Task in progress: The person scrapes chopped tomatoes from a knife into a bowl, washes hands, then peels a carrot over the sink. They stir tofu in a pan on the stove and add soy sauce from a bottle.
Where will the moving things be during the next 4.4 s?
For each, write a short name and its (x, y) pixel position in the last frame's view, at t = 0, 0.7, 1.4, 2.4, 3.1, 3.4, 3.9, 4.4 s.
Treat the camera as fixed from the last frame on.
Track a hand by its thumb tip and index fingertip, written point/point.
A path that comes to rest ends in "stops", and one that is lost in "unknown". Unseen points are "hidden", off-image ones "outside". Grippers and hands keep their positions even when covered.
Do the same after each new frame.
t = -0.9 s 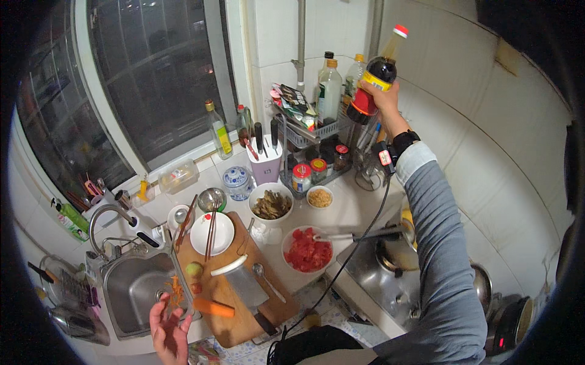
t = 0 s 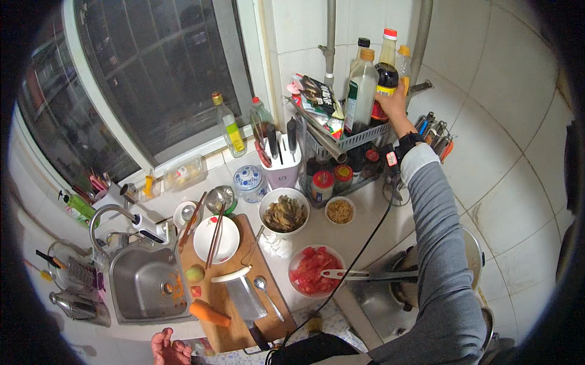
dark soy sauce bottle with red cap and yellow-red label: (385, 80) (387, 94) stops
metal spatula: hidden (442, 362) (442, 362) hidden (467, 364) (466, 354) (468, 360) hidden
left hand: (157, 355)/(159, 331) (213, 359)/(228, 342) outside outside stops
right hand: (372, 91)/(393, 79) (528, 144)/(514, 144) outside unknown

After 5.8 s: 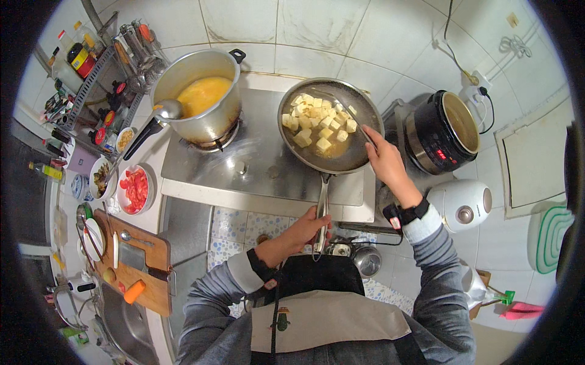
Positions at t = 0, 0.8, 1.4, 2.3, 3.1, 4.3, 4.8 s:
metal spatula: (360, 130) (349, 119) (373, 129) (345, 123) (379, 143) (346, 139) (359, 141)
right hand: (369, 146)/(368, 127) (371, 142)/(365, 127) (387, 153)/(382, 134) (369, 149)/(360, 132) (415, 174)/(405, 156) (376, 175)/(367, 156) (388, 181)/(381, 161)

